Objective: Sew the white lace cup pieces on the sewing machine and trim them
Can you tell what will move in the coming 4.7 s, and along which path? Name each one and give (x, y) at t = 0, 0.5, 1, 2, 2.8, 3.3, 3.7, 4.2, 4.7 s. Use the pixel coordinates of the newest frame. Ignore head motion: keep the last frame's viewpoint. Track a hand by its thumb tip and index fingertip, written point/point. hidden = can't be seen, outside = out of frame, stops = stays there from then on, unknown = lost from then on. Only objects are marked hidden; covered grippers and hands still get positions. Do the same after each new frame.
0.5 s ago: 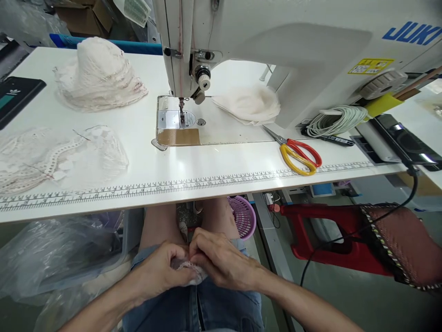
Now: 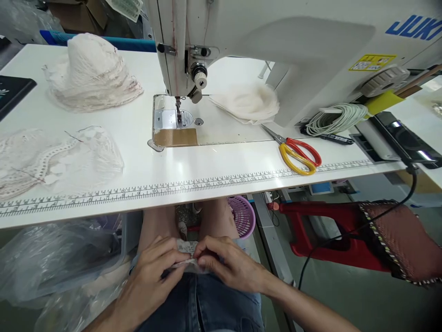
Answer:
left hand: (184, 257)/(191, 262) (174, 281)/(189, 268) (183, 267)/(192, 263) (196, 253)/(187, 265) (195, 258)/(185, 268) (196, 260)/(186, 270) (198, 260)/(186, 272) (206, 268)/(187, 279) (204, 260)/(191, 273)
right hand: (199, 258)/(196, 262) (197, 267)/(195, 267) (205, 255)/(201, 260) (198, 266)/(197, 258) (202, 257)/(200, 260) (204, 259)/(203, 259) (205, 257)/(203, 264) (213, 266)/(208, 276) (203, 276)/(208, 266)

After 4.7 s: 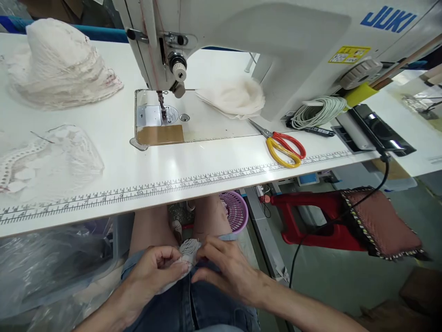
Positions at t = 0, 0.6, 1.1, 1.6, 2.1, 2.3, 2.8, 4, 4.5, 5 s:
white lace cup piece: (185, 256) (187, 269) (189, 254) (189, 264) (193, 259) (187, 266) (181, 274) (175, 270) stops
left hand: (195, 259)/(182, 273) (194, 278)/(182, 289) (197, 264)/(190, 274) (194, 270)/(185, 277) (201, 268)/(192, 279) (198, 272)/(189, 279) (183, 279)/(175, 283) (173, 282)/(171, 285) (175, 273)/(170, 280) (172, 278)/(168, 283)
right hand: (194, 276)/(199, 264) (218, 260)/(210, 267) (202, 265)/(199, 267) (205, 244)/(206, 249) (211, 258)/(208, 249) (193, 267)/(197, 268) (183, 274)/(190, 274) (187, 264)/(190, 263) (185, 265)/(188, 264) (180, 275)/(184, 272)

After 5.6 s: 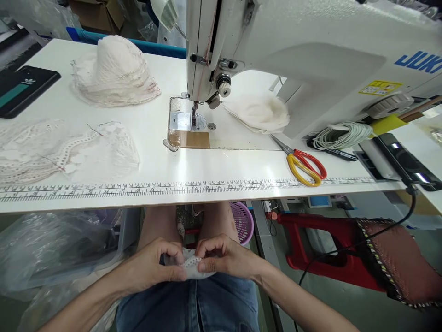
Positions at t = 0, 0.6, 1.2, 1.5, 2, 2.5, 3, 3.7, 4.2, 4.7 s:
white lace cup piece: (191, 265) (189, 270) (145, 195) (175, 158) (183, 145) (181, 142) (187, 136) (187, 133) (188, 123) (188, 126)
left hand: (190, 273)/(181, 275) (194, 272)/(182, 276) (171, 165)/(157, 167) (185, 137)/(177, 132) (190, 134)/(188, 125) unknown
right hand: (198, 271)/(199, 270) (194, 270)/(196, 270) (182, 167)/(190, 178) (211, 133)/(209, 140) (207, 134)/(198, 138) (206, 137)/(197, 137) (204, 137)/(194, 130) (204, 138)/(196, 128) (204, 138)/(194, 124) (204, 138)/(195, 125)

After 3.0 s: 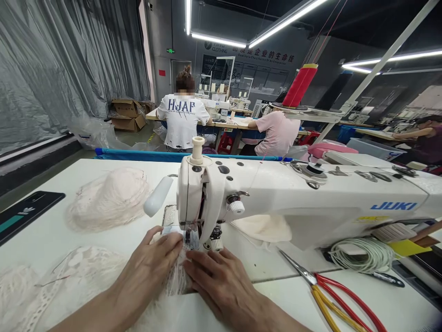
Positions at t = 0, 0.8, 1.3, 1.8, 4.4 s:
white lace cup piece: (173, 281) (173, 273) (176, 260) (176, 263) hidden
left hand: (170, 250)/(192, 251) (178, 249)/(194, 244) (183, 255)/(192, 255) (185, 254)/(193, 253) unknown
right hand: (195, 279)/(183, 266) (195, 277)/(186, 260) (195, 277)/(184, 256) (196, 278)/(184, 256) unknown

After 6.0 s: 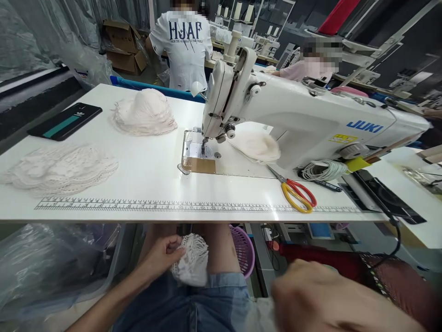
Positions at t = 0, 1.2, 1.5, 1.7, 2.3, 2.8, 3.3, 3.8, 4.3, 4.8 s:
white lace cup piece: (191, 259) (204, 278) (202, 281) (203, 283) (199, 286) (191, 296) (196, 288) (201, 282) (202, 283) (199, 292)
left hand: (191, 249)/(185, 250) (205, 274)/(206, 293) (203, 271)/(207, 292) (204, 285)/(200, 297) (193, 299)/(188, 302) (191, 284)/(188, 303) (184, 293)/(185, 301) (185, 292)/(185, 296) (192, 295)/(190, 305) (197, 297)/(193, 304)
right hand: (279, 331)/outside (208, 261)/(200, 259) (207, 263)/(204, 266) (207, 268)/(206, 272) (208, 290)/(214, 283) (206, 294)/(204, 290) (208, 285)/(207, 284) (209, 275)/(210, 277) (208, 280)/(208, 281) (209, 296)/(207, 290)

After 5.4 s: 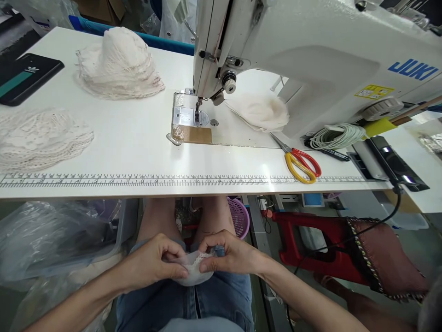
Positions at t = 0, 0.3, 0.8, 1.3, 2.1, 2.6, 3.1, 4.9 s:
white lace cup piece: (193, 268) (189, 267) (191, 264) (191, 263) (188, 257) (17, 183) (75, 23) (111, 8)
left hand: (193, 275)/(188, 281) (186, 277)/(184, 281) (186, 272)/(186, 277) (175, 272)/(179, 279) (168, 272)/(176, 273) (52, 171)/(70, 177) (69, 10)/(70, 7) unknown
right hand: (198, 274)/(196, 265) (196, 272)/(196, 270) (202, 262)/(201, 262) (204, 256)/(200, 255) (194, 252)/(195, 251) (104, 143)/(130, 154) (118, 0)/outside (229, 146)/(225, 143)

